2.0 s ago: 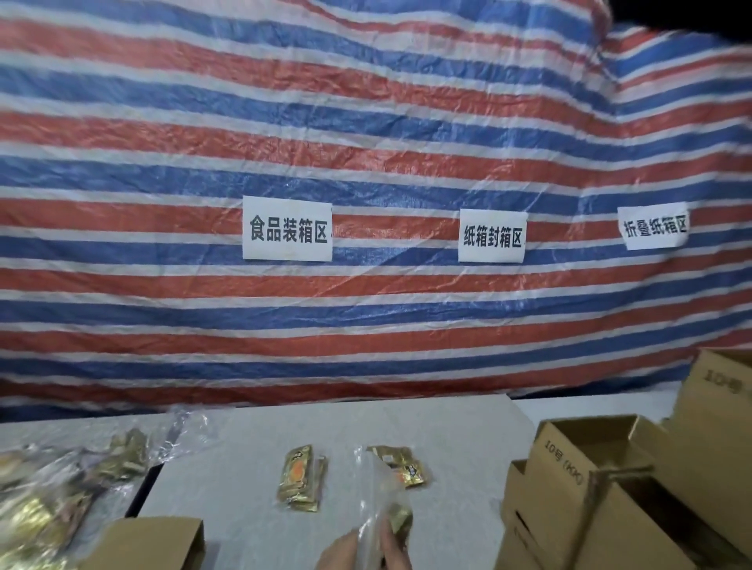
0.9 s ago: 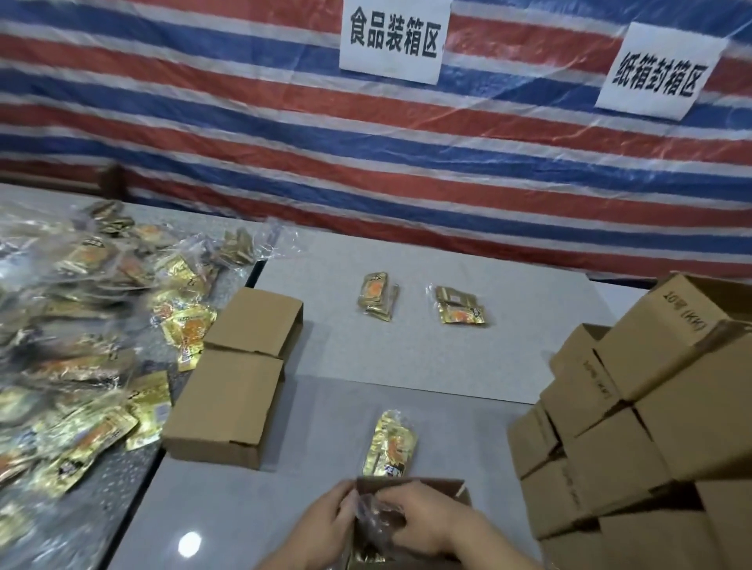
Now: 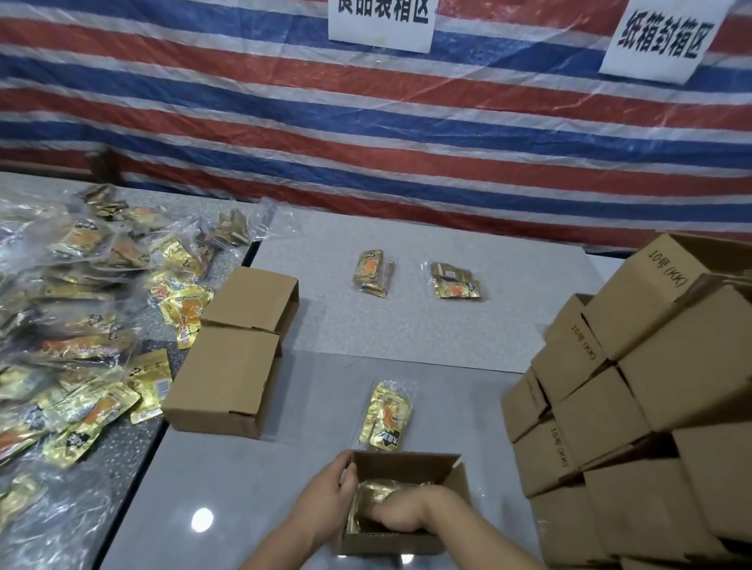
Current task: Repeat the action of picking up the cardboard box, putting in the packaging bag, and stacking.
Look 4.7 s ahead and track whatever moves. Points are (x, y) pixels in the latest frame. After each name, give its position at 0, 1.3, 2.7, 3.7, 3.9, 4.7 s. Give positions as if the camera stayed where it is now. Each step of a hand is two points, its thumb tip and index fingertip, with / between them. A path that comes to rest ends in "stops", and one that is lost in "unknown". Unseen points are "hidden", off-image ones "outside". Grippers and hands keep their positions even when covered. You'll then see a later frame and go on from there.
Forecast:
clear bag of gold snack packets: (376, 503) (469, 380) hidden hidden hidden hidden
open brown cardboard box: (403, 505) (484, 399) outside outside hidden hidden
left hand: (354, 461)/(367, 455) (403, 324)/(435, 330) outside (577, 96)/(589, 101) (329, 188)/(342, 196) (237, 393)/(238, 358)
right hand: (359, 504)/(365, 505) (561, 346)/(555, 322) outside outside/(736, 27) (452, 132)/(448, 165) (376, 349)/(374, 360)

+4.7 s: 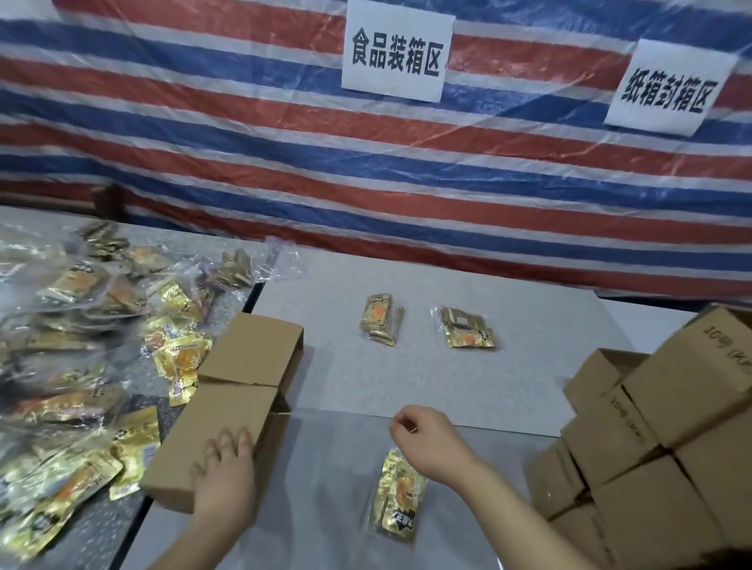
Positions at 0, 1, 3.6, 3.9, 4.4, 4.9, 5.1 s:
open brown cardboard box: (215, 444) outside outside outside outside stops
clear bag of gold snack packets: (399, 495) (399, 495) outside outside outside stops
left hand: (233, 469)/(236, 424) (412, 547)/(399, 532) (365, 558)/outside outside (424, 424)/(413, 406) (457, 360)/(451, 346) (476, 355)/(469, 324)
right hand: (395, 424)/(392, 438) (447, 548)/(446, 547) outside outside (468, 422)/(463, 430) (455, 411)/(468, 395) (455, 411)/(468, 395)

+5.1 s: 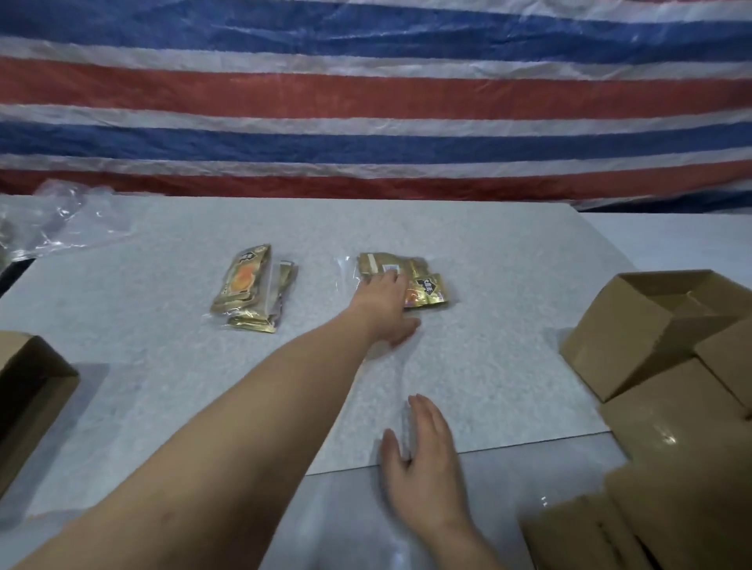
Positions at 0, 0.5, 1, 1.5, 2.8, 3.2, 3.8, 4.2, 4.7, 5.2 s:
clear bag of gold snack packets: (402, 281) (392, 342) hidden hidden hidden hidden hidden hidden hidden hidden
left hand: (418, 320)/(402, 272) (371, 365)/(369, 364) unknown
right hand: (387, 433)/(410, 396) (412, 383)/(418, 380) unknown

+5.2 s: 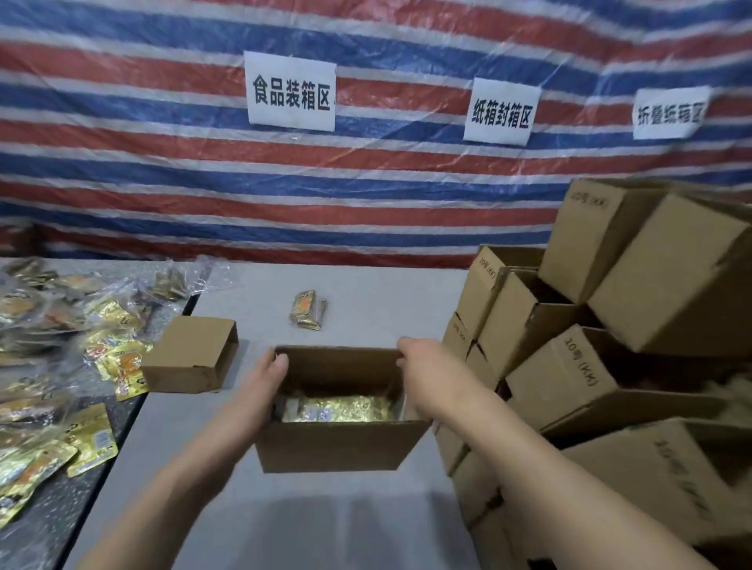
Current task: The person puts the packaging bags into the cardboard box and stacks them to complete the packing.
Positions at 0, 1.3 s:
open brown cardboard box: (341, 411) outside
left hand: (277, 362)/(278, 350) outside
right hand: (407, 366)/(400, 369) outside

